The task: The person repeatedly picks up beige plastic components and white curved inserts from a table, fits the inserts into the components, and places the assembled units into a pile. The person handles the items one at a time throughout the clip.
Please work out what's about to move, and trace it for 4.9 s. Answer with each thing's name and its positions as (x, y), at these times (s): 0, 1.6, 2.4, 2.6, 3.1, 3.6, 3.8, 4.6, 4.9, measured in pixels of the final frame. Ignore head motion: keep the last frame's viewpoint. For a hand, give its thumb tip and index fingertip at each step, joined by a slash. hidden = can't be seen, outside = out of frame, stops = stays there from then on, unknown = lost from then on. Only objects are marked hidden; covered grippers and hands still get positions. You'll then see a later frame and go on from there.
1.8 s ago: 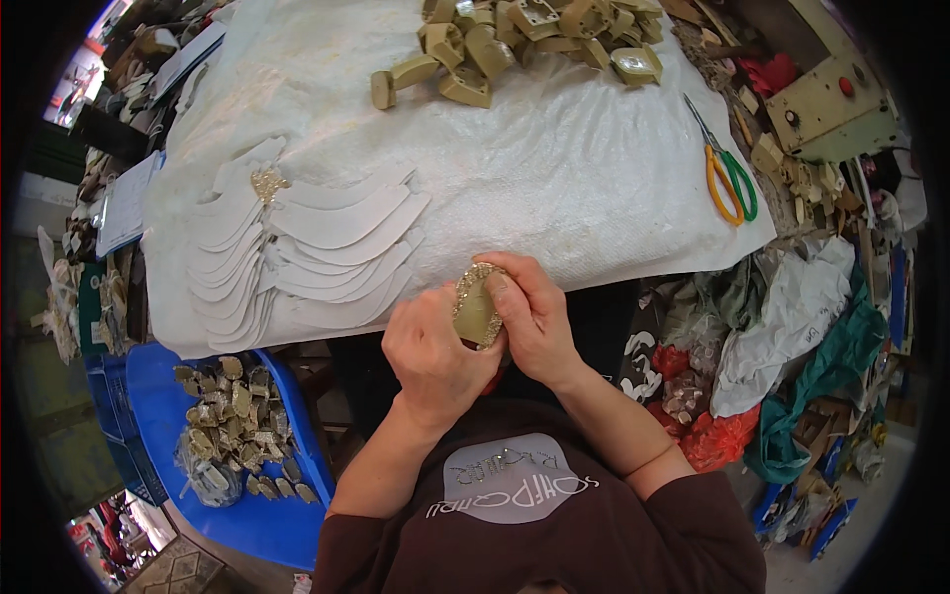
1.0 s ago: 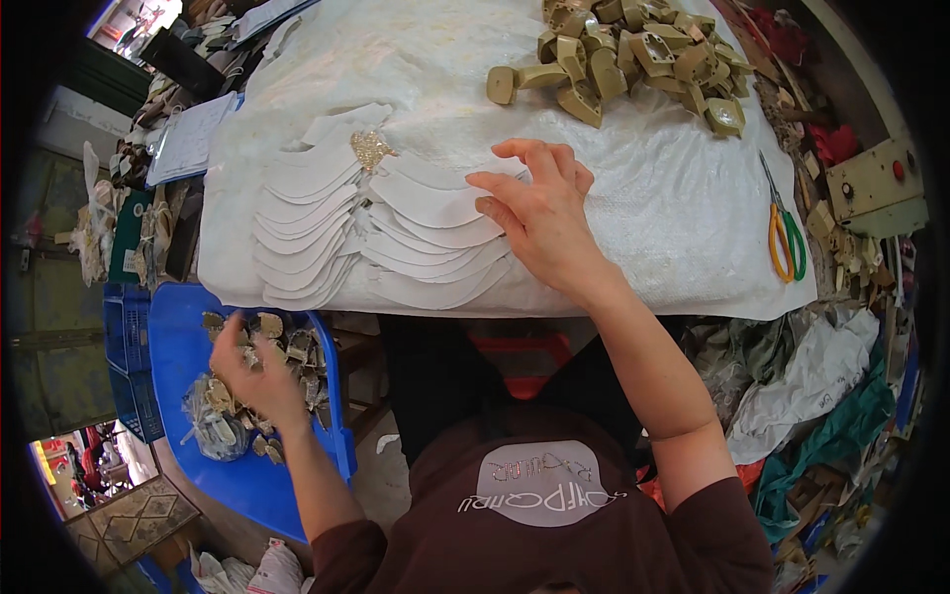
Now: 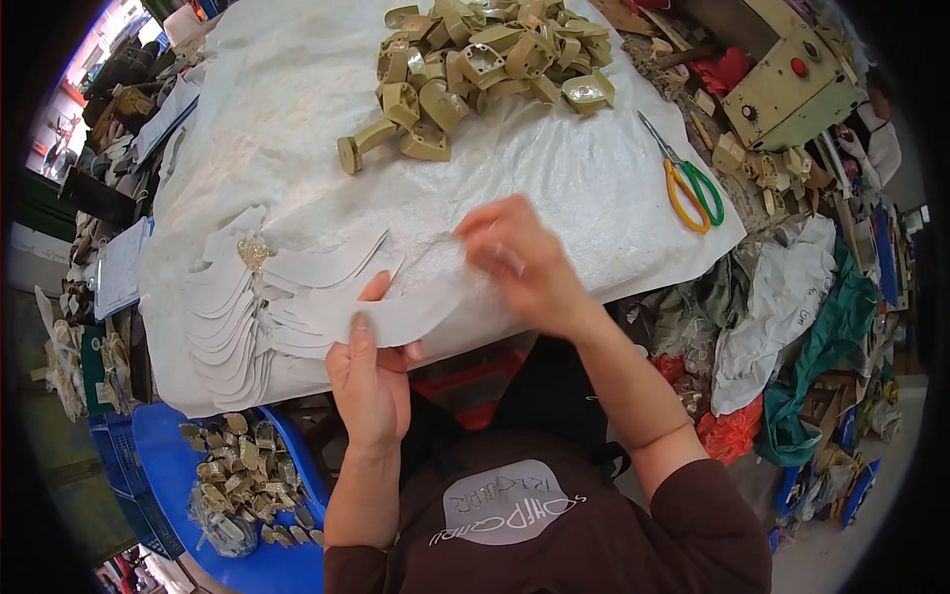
beige plastic heel block: hidden (450, 359) (439, 343) (441, 341) (460, 351) (418, 343) (394, 349) (452, 350) (468, 378)
white curved strip with glitter face: (395, 319) (407, 336) (411, 343) (427, 343) (452, 347) (412, 330) (403, 310) (451, 339) (469, 361)
left hand: (359, 314)/(387, 279) (390, 350)/(422, 315) (387, 363)/(394, 334) (412, 360)/(415, 340) (452, 353)/(438, 343) (423, 364)/(415, 367) (401, 369)/(388, 375) (446, 371)/(444, 373) (460, 385)/(444, 392)
right hand: (472, 260)/(468, 246) (464, 346)/(463, 340) (467, 357)/(448, 343) (477, 361)/(452, 348) (472, 363)/(456, 343) (456, 383)/(436, 354) (463, 365)/(462, 338) (489, 355)/(458, 337) (476, 365)/(450, 327)

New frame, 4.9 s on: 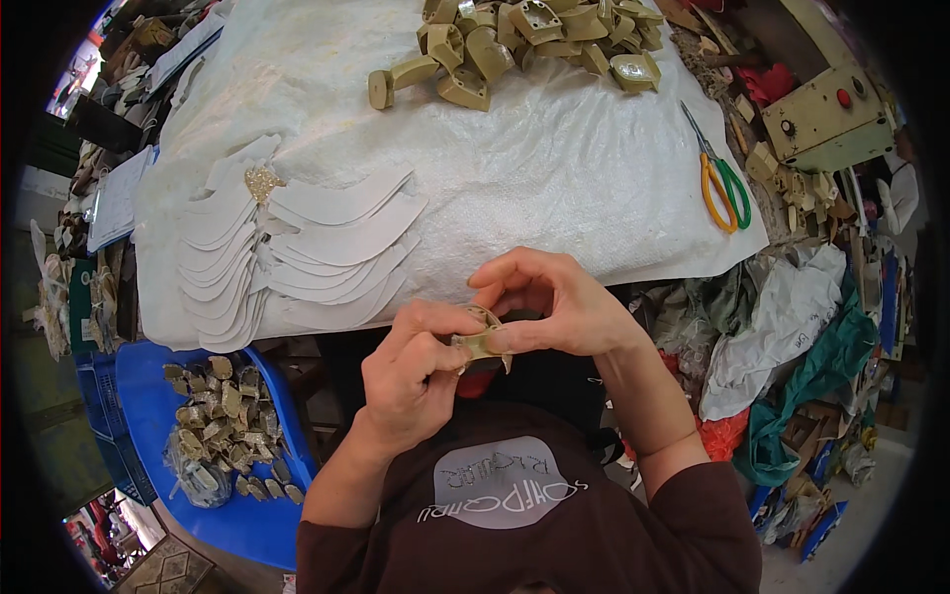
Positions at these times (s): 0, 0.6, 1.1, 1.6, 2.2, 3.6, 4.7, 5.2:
beige plastic heel block: (481, 340) (462, 302) (479, 318) (489, 312) (485, 347) (468, 305) (476, 305) (201, 392)
white curved strip with glitter face: (484, 322) (472, 293) (480, 315) (472, 292) (478, 335) (468, 280) (469, 276) (199, 384)
left hand: (470, 347)/(454, 353) (461, 310)/(446, 298) (483, 318)/(465, 313) (468, 350)/(455, 268) (443, 342)/(451, 252) (465, 338)/(448, 272) (491, 308)/(455, 286) (217, 399)/(184, 391)
right hand: (492, 328)/(468, 283) (476, 303)/(479, 281) (493, 327)/(498, 302) (495, 351)/(497, 248) (462, 303)/(450, 313) (507, 263)/(484, 265) (492, 272)/(468, 255) (411, 238)/(394, 218)

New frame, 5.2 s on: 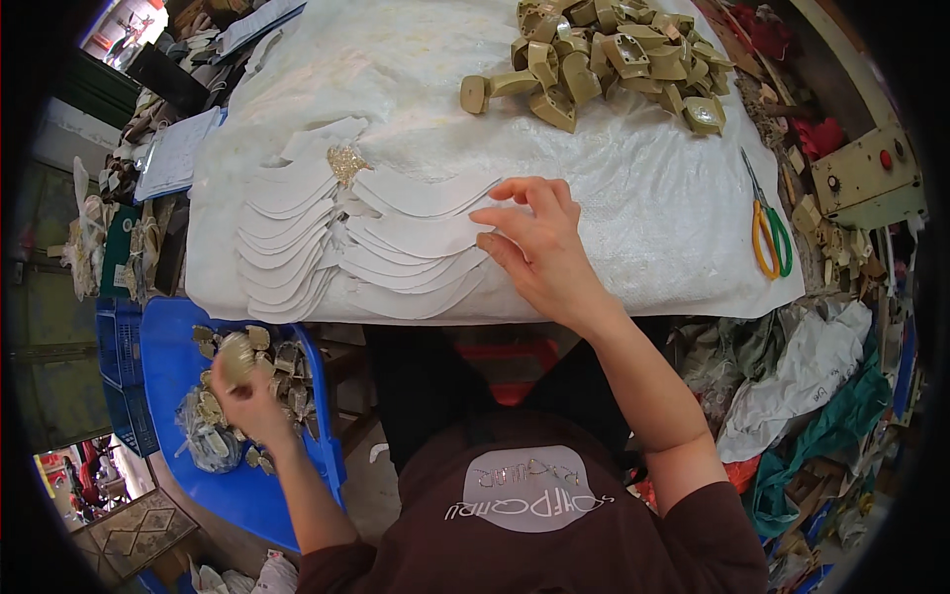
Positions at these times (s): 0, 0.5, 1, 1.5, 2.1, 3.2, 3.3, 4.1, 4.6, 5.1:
beige plastic heel block: (623, 55) (623, 55) (623, 55) (623, 55) (628, 137) (536, 322) (537, 323) (529, 300) (542, 338) (488, 290)
white curved strip with glitter face: (427, 236) (427, 236) (549, 235) (505, 264) (492, 273) (491, 300) (492, 301) (514, 299) (535, 335) (512, 248)
left hand: (253, 371)/(218, 357) (367, 300)/(360, 262) (471, 310)/(468, 258) (480, 256)/(507, 232) (467, 272)/(497, 242) (488, 317)/(518, 283) (489, 318)/(517, 285) (508, 317)/(514, 286) (540, 332)/(528, 322) (485, 321)/(486, 318)
right hand: (488, 244)/(475, 221) (479, 233)/(470, 234) (585, 253)/(591, 243) (634, 88)/(629, 56) (646, 157)/(644, 122) (543, 325)/(552, 311) (542, 326)/(550, 311) (553, 318)/(539, 298) (544, 349)/(535, 326) (534, 359)/(548, 317)

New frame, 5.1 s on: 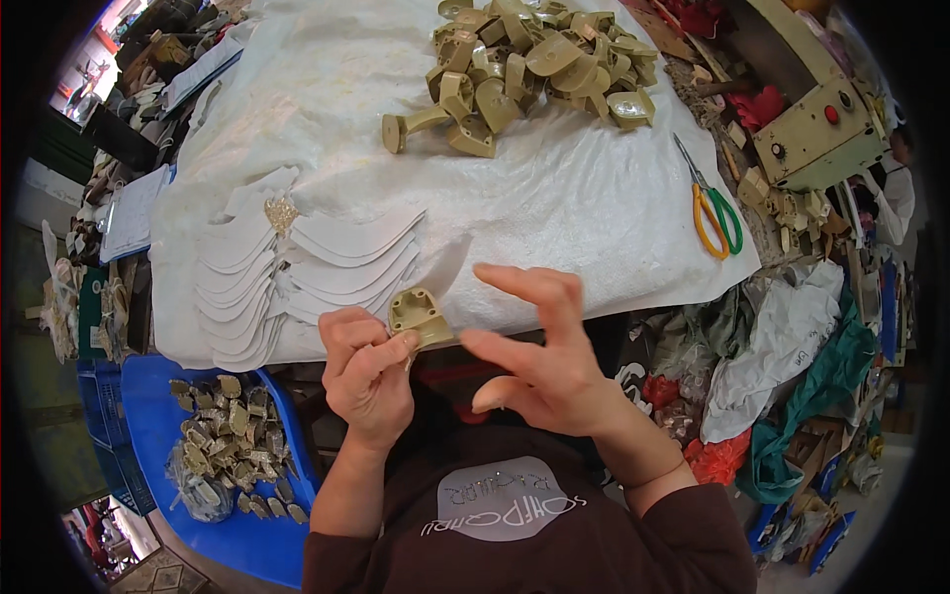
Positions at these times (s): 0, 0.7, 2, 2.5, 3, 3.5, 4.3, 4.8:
beige plastic heel block: (420, 318) (483, 348) (485, 345) (507, 349) (491, 368) (482, 363) (456, 341) (477, 339)
white curved strip with glitter face: (439, 275) (479, 333) (489, 339) (486, 333) (484, 341) (471, 339) (448, 311) (473, 325)
left hand: (425, 347)/(421, 345) (474, 370)/(478, 367) (487, 353)/(478, 344) (503, 385)/(494, 361) (461, 360)/(458, 293) (445, 348)/(441, 290) (415, 339)/(422, 278) (501, 380)/(432, 293)
right hand: (473, 378)/(478, 337) (527, 345)/(490, 331) (485, 344)/(494, 334) (510, 376)/(497, 290) (492, 359)/(477, 323) (481, 360)/(452, 320) (513, 342)/(456, 298) (474, 354)/(474, 318)

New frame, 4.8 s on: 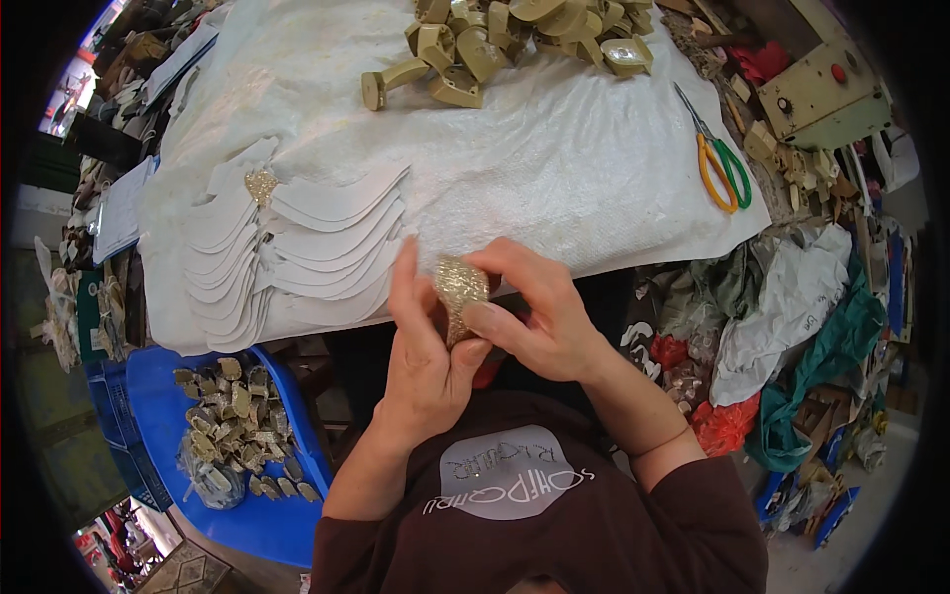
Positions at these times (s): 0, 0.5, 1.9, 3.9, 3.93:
beige plastic heel block: (460, 297) (466, 319) hidden hidden hidden
left hand: (492, 341)/(415, 251) (472, 331)/(457, 276) (144, 316)/(118, 296) (387, 35)/(386, 11) (386, 36)/(386, 12)
right hand: (461, 314)/(460, 275) (477, 281)/(477, 289) outside (461, 41)/(473, 25) (426, 26)/(437, 9)

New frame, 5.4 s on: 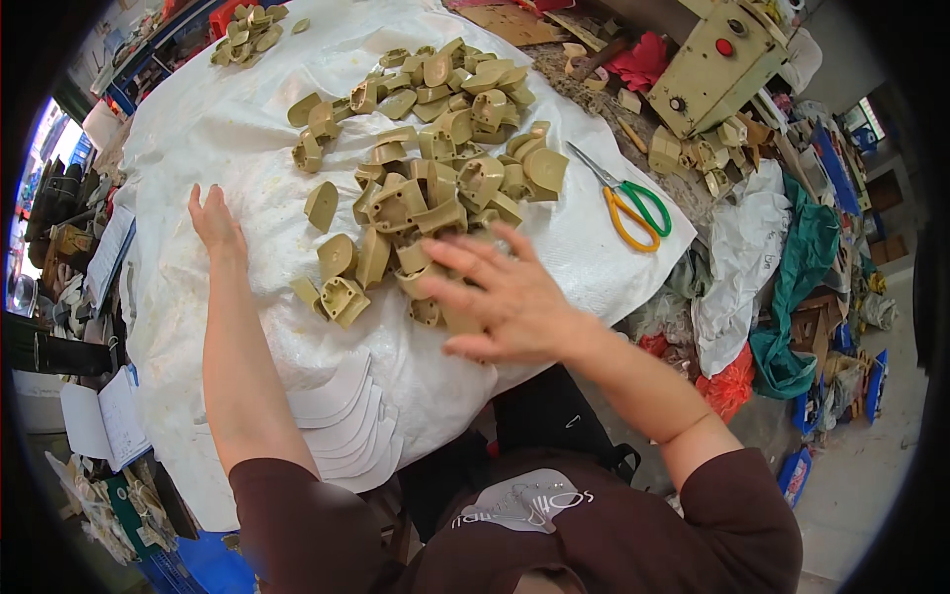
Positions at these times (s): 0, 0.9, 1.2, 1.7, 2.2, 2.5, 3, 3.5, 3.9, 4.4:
pile of beige plastic heel blocks: (427, 171) (417, 194) stops
white curved strip with glitter face: hidden (318, 415) (318, 415) (318, 415) (318, 415) (316, 408) (380, 459) (438, 415) (458, 362) (467, 353)
left hand: (212, 183)/(196, 184) (497, 433)/(488, 393) (435, 460)/(437, 445) (387, 437)/(362, 415) (377, 444)/(367, 422) (373, 448)/(366, 431) (405, 446)/(383, 412) (431, 405)/(453, 364) (482, 352)/(485, 303) (507, 342)/(492, 297)
right hand: (452, 347)/(428, 282) (576, 298)/(572, 271) (449, 383)/(431, 376) (360, 364)/(357, 362) (372, 381)/(367, 384) (359, 376)/(362, 372) (446, 392)/(437, 393) (500, 347)/(489, 340) (518, 330)/(516, 321) (511, 321)/(511, 308)

